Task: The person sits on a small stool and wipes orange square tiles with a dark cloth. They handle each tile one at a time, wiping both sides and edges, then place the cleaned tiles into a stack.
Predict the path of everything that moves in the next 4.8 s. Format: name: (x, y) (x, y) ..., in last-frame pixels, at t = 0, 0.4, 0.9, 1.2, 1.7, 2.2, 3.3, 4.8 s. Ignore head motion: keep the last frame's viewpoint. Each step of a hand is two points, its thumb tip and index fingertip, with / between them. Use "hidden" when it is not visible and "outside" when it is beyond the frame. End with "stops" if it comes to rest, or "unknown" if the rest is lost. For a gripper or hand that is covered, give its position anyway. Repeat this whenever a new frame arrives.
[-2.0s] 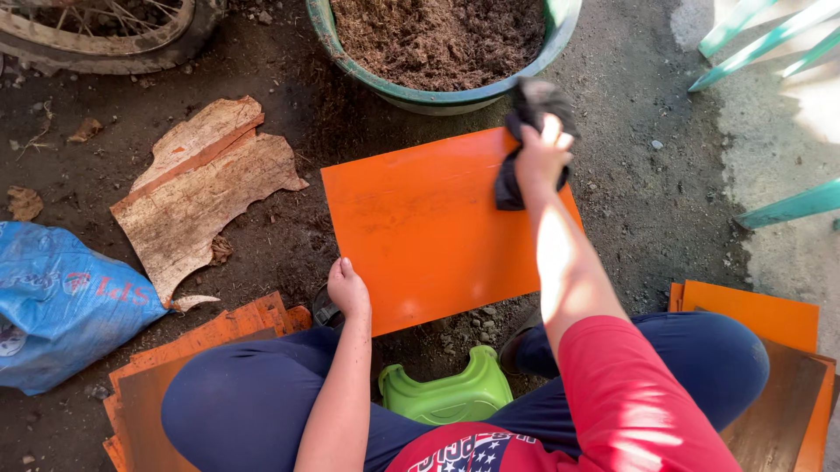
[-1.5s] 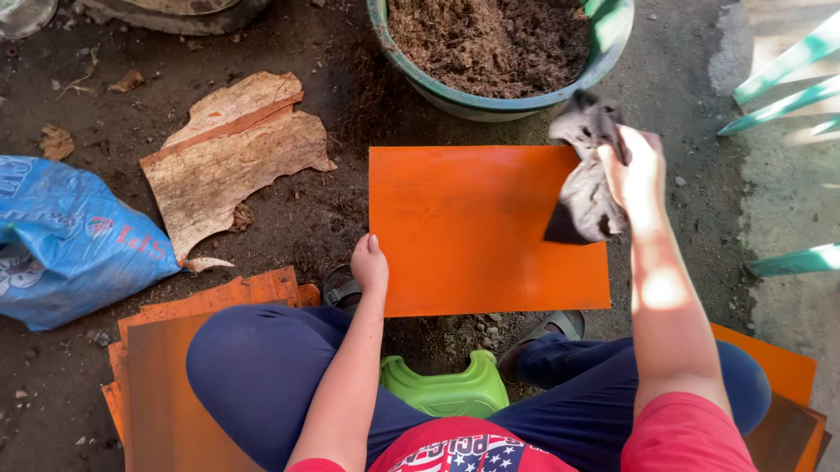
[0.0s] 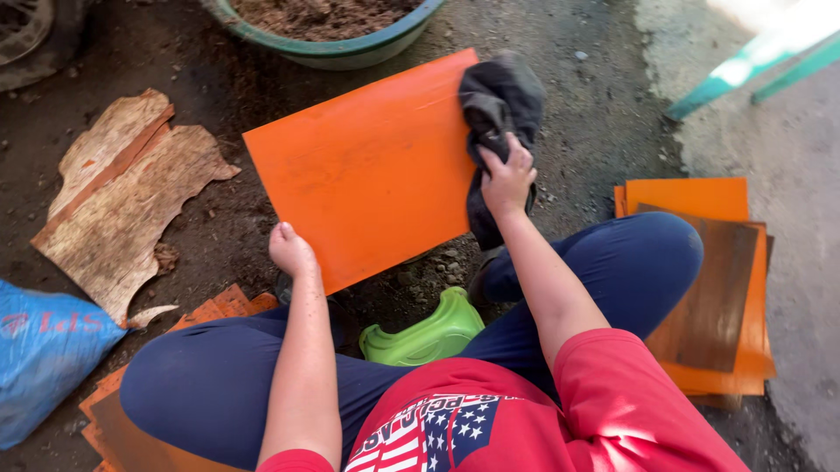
dark cloth: (500, 131) (492, 176) (454, 153) (505, 176) (522, 153) (508, 155) outside (516, 134)
orange tile: (378, 170) (374, 164) (382, 168) (381, 167) (377, 119) (390, 93) (371, 117) (371, 97)
left hand: (282, 217)/(290, 212) (274, 216)/(285, 209) (273, 221)/(278, 218) (277, 219)/(276, 217) (247, 195)/(259, 193) (239, 167)/(244, 160) (212, 106)/(209, 98) (170, 140)/(172, 141)
right hand: (483, 172)/(476, 150) (460, 211)/(454, 187) (448, 207)/(444, 184) (491, 160)/(523, 131) (522, 127)/(533, 101) (507, 132)/(517, 103) outside (540, 77)/(558, 50)

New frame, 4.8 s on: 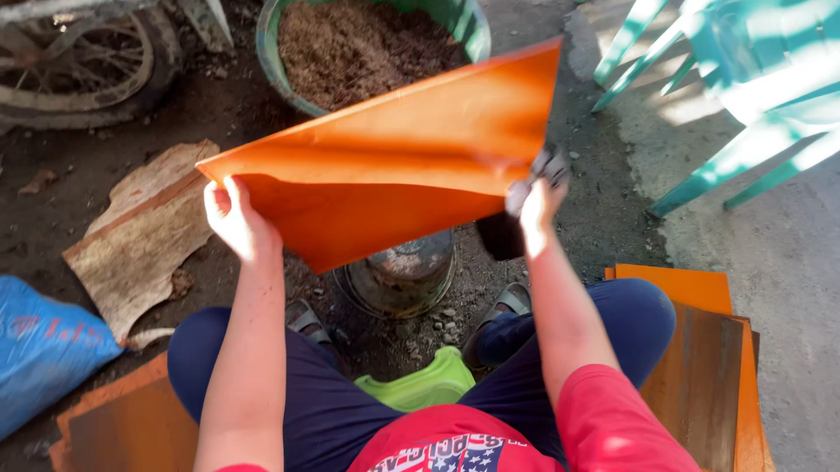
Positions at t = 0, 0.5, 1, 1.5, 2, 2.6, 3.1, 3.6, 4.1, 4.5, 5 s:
dark cloth: (518, 210) (511, 142) (499, 21) (546, 63) (467, 223) (532, 219) (543, 247) (490, 139) (223, 199) (350, 108) (362, 269)
orange tile: (400, 164) (392, 111) (392, 115) (398, 109) (399, 115) (419, 216) (405, 237) (391, 241) (391, 241) (391, 241) (405, 235)
left hand: (233, 175)/(235, 176) (325, 210)/(315, 218) unknown

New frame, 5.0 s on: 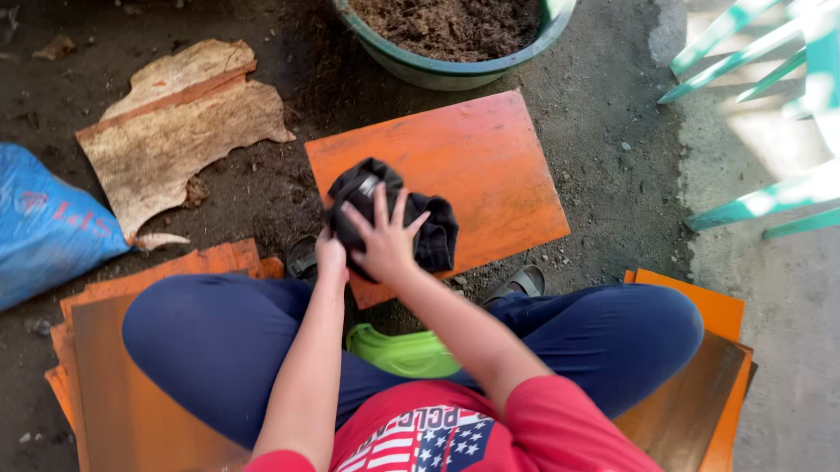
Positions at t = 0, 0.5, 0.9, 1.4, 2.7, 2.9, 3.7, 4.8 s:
dark cloth: (390, 220) (456, 179) (484, 184) (500, 166) (449, 150) (554, 141) (418, 216) (457, 34)
orange tile: (440, 194) (449, 193) (442, 195) (443, 192) (449, 198) (443, 197) (452, 185) (457, 190)
left hand: (340, 220)/(345, 215) (325, 226)/(329, 231) (339, 222)/(337, 243) (344, 213)/(343, 232) (349, 204)/(346, 217) (349, 205)/(347, 223) (329, 210)/(345, 215) (350, 201)/(349, 205)
right hand: (358, 247)/(352, 199) (422, 197)/(422, 159) (469, 196)/(460, 173) (501, 185)/(499, 168) (430, 167)/(415, 148) (533, 136)/(532, 121) (412, 263)/(377, 250) (444, 65)/(430, 57)

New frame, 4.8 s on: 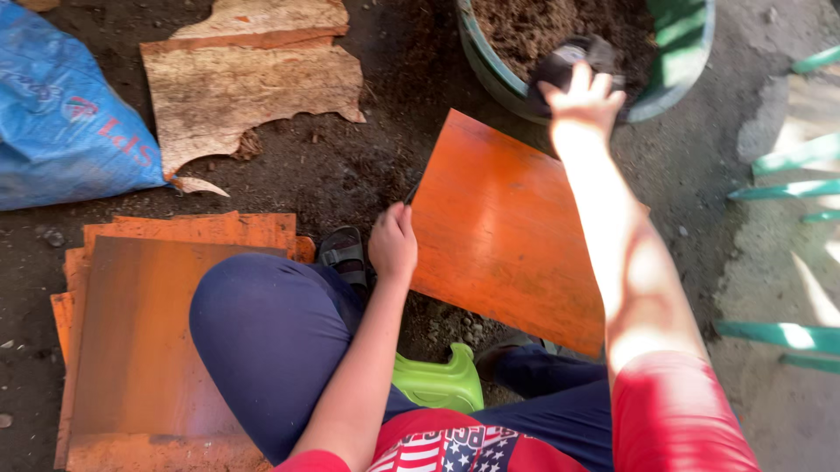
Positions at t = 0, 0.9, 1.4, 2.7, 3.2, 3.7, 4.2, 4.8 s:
dark cloth: (577, 76) (689, 218) (473, 236) (681, 286) (676, 340) (576, 232) (446, 239) (484, 264)
orange tile: (518, 233) (515, 236) (508, 221) (516, 220) (516, 216) (518, 212) (522, 213) (514, 213)
left hand: (407, 208)/(402, 208) (414, 212)/(403, 218) (390, 218)/(409, 215) (376, 217)/(400, 219) (405, 227)/(411, 218) (382, 258)/(405, 258) (367, 258)/(404, 250) (406, 229)/(408, 244)
right hand: (551, 102)/(538, 89) (668, 226)/(679, 197) (412, 273)/(410, 245) (685, 284)/(705, 276) (738, 327)/(741, 334) (619, 240)/(638, 206) (426, 279)/(407, 251) (461, 289)/(449, 273)

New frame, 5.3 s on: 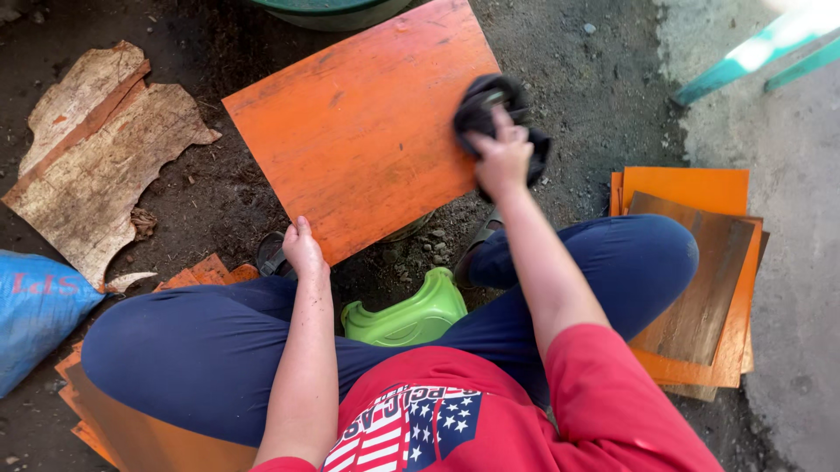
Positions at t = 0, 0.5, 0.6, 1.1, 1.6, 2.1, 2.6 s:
dark cloth: (499, 131) (451, 111) (382, 155) (504, 53) (527, 94) (465, 145) (513, 137)
orange tile: (370, 131) (367, 138) (370, 139) (372, 146) (370, 134) (348, 139) (363, 153)
left hand: (298, 211)/(309, 211) (262, 207)/(261, 220) (264, 204)/(265, 222) (272, 205)/(270, 227) (273, 197)/(273, 215) (269, 199)/(268, 215) (252, 184)/(259, 176)
right hand: (482, 158)/(469, 139) (437, 133)/(437, 110) (371, 182)/(356, 166) (474, 68)/(459, 41) (526, 80)/(527, 65) (439, 174)/(426, 158) (531, 119)/(530, 96)

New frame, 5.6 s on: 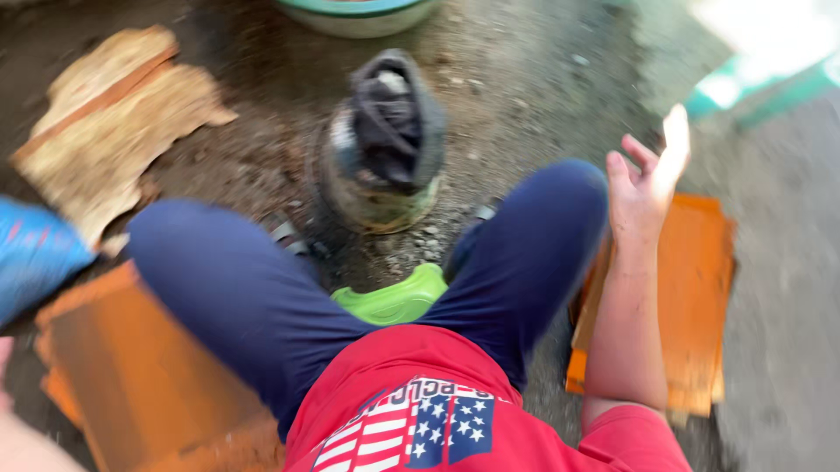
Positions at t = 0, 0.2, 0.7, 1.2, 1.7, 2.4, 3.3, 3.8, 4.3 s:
dark cloth: (394, 121) (394, 121) (406, 104) (403, 108) (406, 104) (413, 107) (402, 107) (502, 111) (461, 130)
orange tile with dark streaks: (157, 380) (157, 380) (157, 380) (157, 380) (157, 380) (145, 377) (220, 253) (337, 62) (316, 92)
right hand: (614, 164)/(652, 141) (425, 130)/(431, 59) (386, 152)/(389, 96) (384, 154)/(387, 100) (388, 151)/(391, 97) (395, 155)/(399, 102) (406, 126)/(409, 84) (513, 99)/(540, 76) (467, 113)/(485, 88)

